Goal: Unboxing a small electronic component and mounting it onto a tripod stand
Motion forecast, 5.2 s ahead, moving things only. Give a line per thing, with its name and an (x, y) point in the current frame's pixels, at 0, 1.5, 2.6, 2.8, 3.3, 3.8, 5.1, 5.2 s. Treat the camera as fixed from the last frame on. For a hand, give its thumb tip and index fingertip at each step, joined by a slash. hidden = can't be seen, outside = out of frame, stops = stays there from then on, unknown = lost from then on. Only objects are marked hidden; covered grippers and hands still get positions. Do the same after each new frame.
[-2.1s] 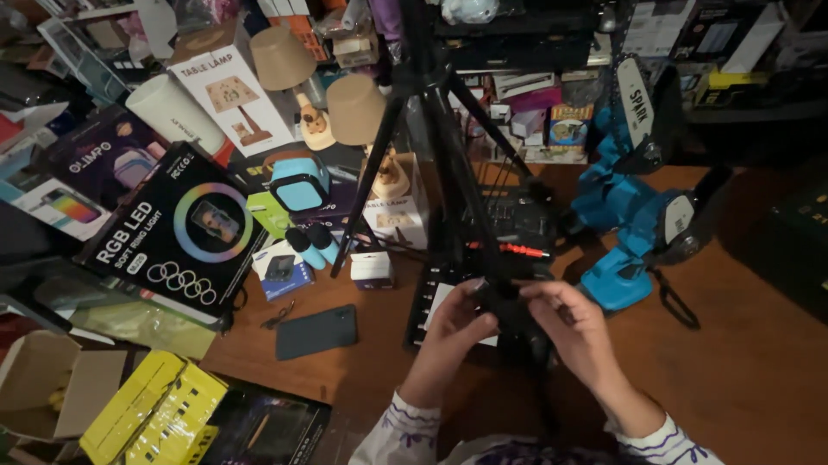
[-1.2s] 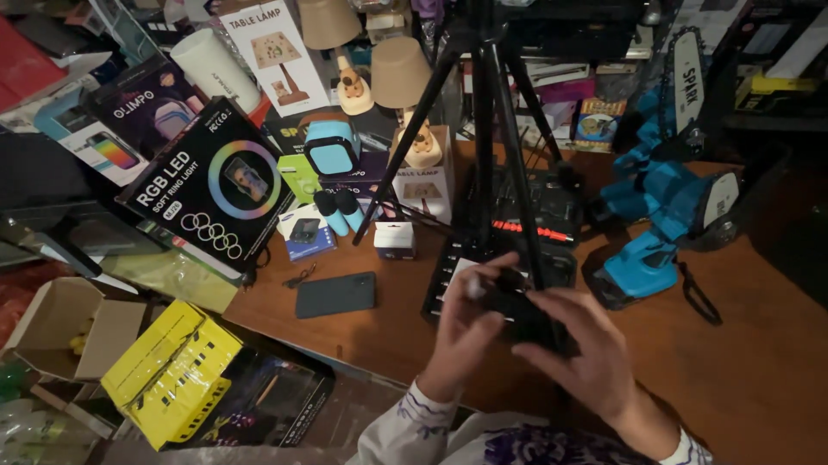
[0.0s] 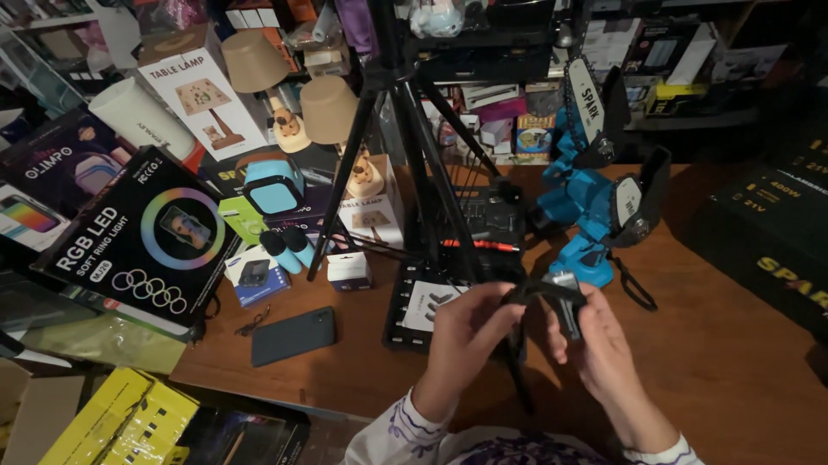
small black bike light with clear lens: (567, 305) (552, 304) (556, 313) (558, 315) (566, 326) (581, 344) hidden hidden
black rubber strap mount: (541, 289) (540, 292) (530, 299) (531, 299) (534, 309) (550, 302) (557, 320) (556, 319)
left hand: (519, 309)/(515, 291) (552, 308)/(551, 295) (525, 292)/(524, 304) (529, 295)/(528, 307) (537, 301)/(543, 309) (538, 305)/(545, 305) (562, 332)/(566, 324) (562, 336)/(568, 327)
right hand: (585, 307)/(561, 292) (576, 327)/(579, 301) (576, 325)/(562, 305) (576, 326)/(563, 310) (576, 329)/(568, 322) (587, 318)/(586, 298) (565, 339)/(577, 321) (567, 339)/(578, 321)

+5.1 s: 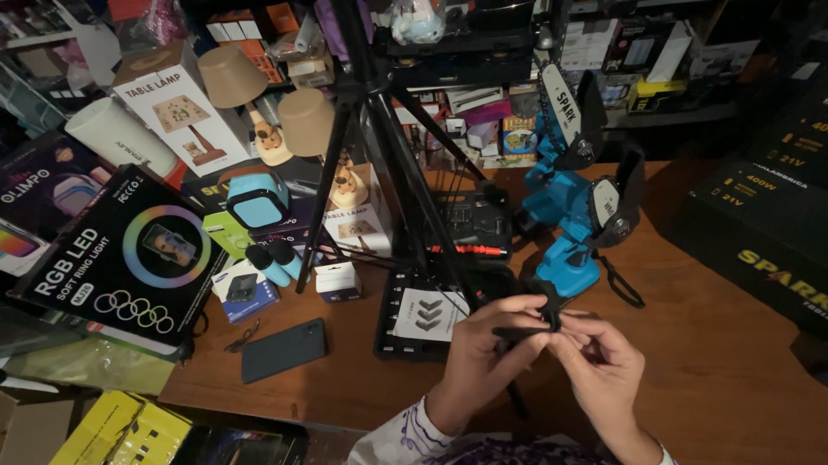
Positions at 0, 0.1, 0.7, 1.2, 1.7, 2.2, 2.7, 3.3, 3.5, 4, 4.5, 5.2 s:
black rubber strap mount: (538, 322) (538, 321) (555, 315) (559, 320) (563, 324) (558, 319) (562, 322) (542, 319) (542, 317) (534, 313) (522, 326) (502, 313)
left hand: (542, 335)/(546, 326) (542, 339)/(547, 330) (541, 349)/(548, 332) (550, 363)/(558, 358) (555, 372)/(567, 363) (545, 358)/(548, 341) (547, 379)/(556, 370) (510, 326)/(507, 307) (504, 325)/(504, 311) (492, 319)/(490, 297) (540, 343)/(533, 314) (520, 333)/(505, 304)
right hand: (549, 340)/(560, 322) (551, 340)/(561, 322) (572, 322)/(549, 297) (570, 317)/(545, 301) (576, 314)/(549, 301) (570, 314)/(549, 301) (576, 306)/(553, 295) (567, 325)/(565, 300) (575, 317)/(566, 299) (566, 327)/(565, 300) (553, 342)/(555, 313) (586, 357)/(589, 339)

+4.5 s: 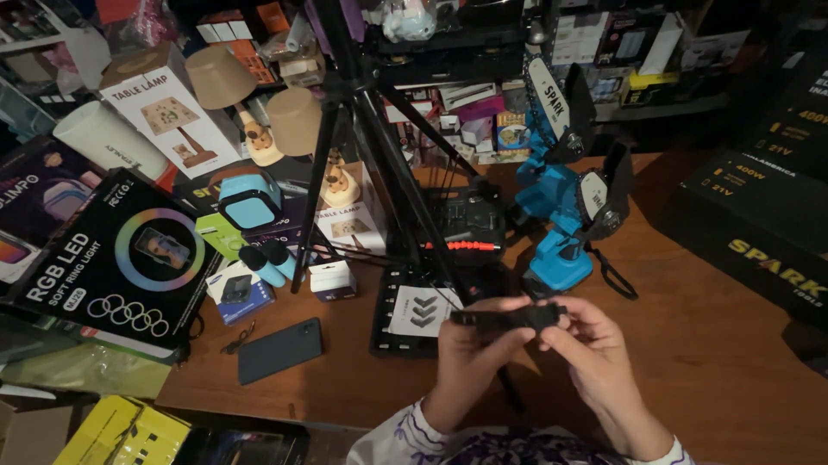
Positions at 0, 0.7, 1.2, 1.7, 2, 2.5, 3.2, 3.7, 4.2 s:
small black bike light with clear lens: hidden (575, 331) (581, 313) (592, 307) (582, 325) (583, 329) (587, 334) (588, 333) (621, 323)
black rubber strap mount: (515, 318) (496, 306) (538, 333) (537, 338) (544, 341) (537, 336) (534, 325) (533, 325) (559, 312)
left hand: (532, 334)/(526, 305) (514, 325)/(499, 297) (534, 345)/(527, 315) (539, 348)/(544, 321) (540, 344)/(543, 319) (533, 325)/(530, 307) (537, 346)/(533, 307) (542, 349)/(545, 303) (570, 339)/(578, 295)
right hand: (547, 333)/(548, 305) (581, 348)/(584, 330) (584, 329)/(587, 319) (603, 320)/(576, 287) (595, 335)/(564, 306) (587, 349)/(581, 311) (584, 355)/(598, 317) (582, 355)/(600, 315) (613, 344)/(635, 307)

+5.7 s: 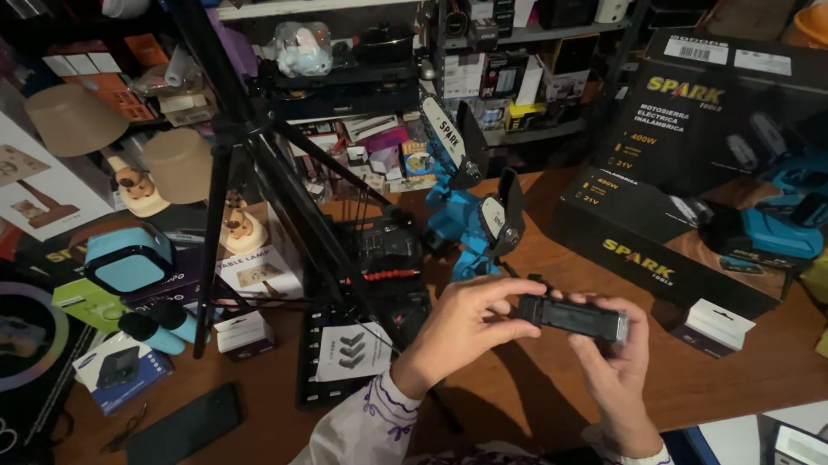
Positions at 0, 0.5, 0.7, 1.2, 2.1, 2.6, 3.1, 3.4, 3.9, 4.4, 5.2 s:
small black bike light with clear lens: (585, 320) (570, 313) (564, 315) (559, 319) (552, 321) (547, 323) (552, 330) (553, 328) (549, 332) (534, 325) (527, 331)
black rubber strap mount: (530, 307) (530, 311) (531, 310) (533, 315) (532, 317) (522, 313) (513, 304) (514, 307) (511, 310) (484, 308) (487, 323)
left hand: (536, 330)/(544, 292) (537, 334)/(540, 291) (537, 332)/(542, 291) (537, 337)/(542, 293) (536, 342)/(536, 295) (530, 337)/(529, 292) (510, 322)/(520, 288) (512, 324)/(526, 289) (511, 329)/(521, 293) (501, 325)/(507, 296) (517, 334)/(510, 309)
right hand: (577, 336)/(597, 307) (558, 334)/(570, 290) (549, 336)/(561, 288) (544, 338)/(557, 289) (542, 340)/(553, 289) (560, 342)/(569, 288) (573, 329)/(546, 288) (580, 313)/(531, 298) (566, 327)/(524, 308) (530, 346)/(525, 305) (520, 354)/(520, 306)

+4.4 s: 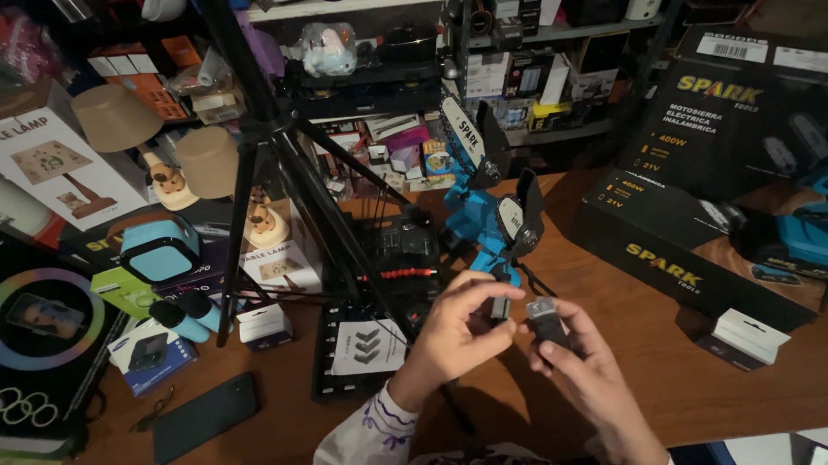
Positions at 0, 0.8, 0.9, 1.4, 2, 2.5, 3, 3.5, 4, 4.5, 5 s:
black rubber strap mount: (498, 309) (501, 323) (500, 322) (493, 306) (500, 309) (508, 308) (523, 323) (527, 326) (530, 333) (529, 340) (494, 316)
left hand: (514, 326)/(522, 297) (531, 336)/(525, 311) (531, 334)/(525, 310) (500, 317)/(517, 292) (501, 321)/(505, 294) (490, 306)/(496, 313) (515, 330)/(515, 316) (537, 356)/(521, 307) (532, 358)/(526, 331) (520, 350)/(523, 326) (491, 329)/(492, 303)
right hand: (545, 349)/(541, 307) (534, 357)/(535, 308) (534, 358)/(536, 309) (568, 326)/(537, 289) (562, 329)/(556, 286) (565, 340)/(584, 309) (542, 335)/(558, 306) (556, 333)/(569, 314) (564, 342)/(571, 320) (561, 343)/(564, 320) (562, 343)/(557, 299)

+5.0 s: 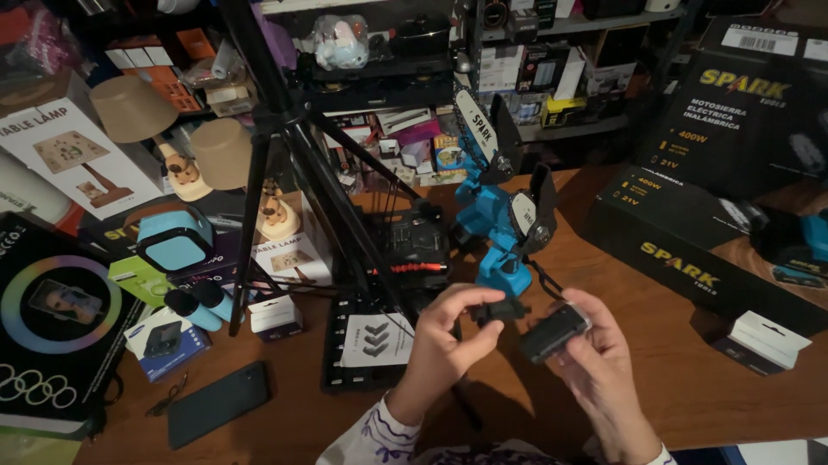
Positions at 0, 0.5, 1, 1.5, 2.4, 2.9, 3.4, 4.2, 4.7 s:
small black bike light with clear lens: (555, 333) (567, 326) (584, 309) (558, 322) (549, 325) (548, 328) (549, 342) (536, 340) (542, 349)
black rubber strap mount: (502, 311) (496, 320) (501, 324) (501, 323) (501, 320) (496, 317) (509, 334) (494, 321) (498, 338)
left hand: (499, 324)/(500, 299) (504, 332)/(502, 302) (509, 340)/(506, 312) (511, 339)/(510, 307) (507, 329)/(503, 307) (508, 326)/(506, 305) (527, 350)/(525, 337) (490, 336)/(493, 297) (467, 333)/(462, 304)
right hand: (571, 340)/(567, 296) (575, 349)/(598, 316) (593, 337)/(609, 310) (576, 324)/(568, 303) (566, 338)/(556, 323) (557, 344)/(550, 325) (553, 356)/(546, 329) (551, 354)/(555, 330) (557, 354)/(569, 307)

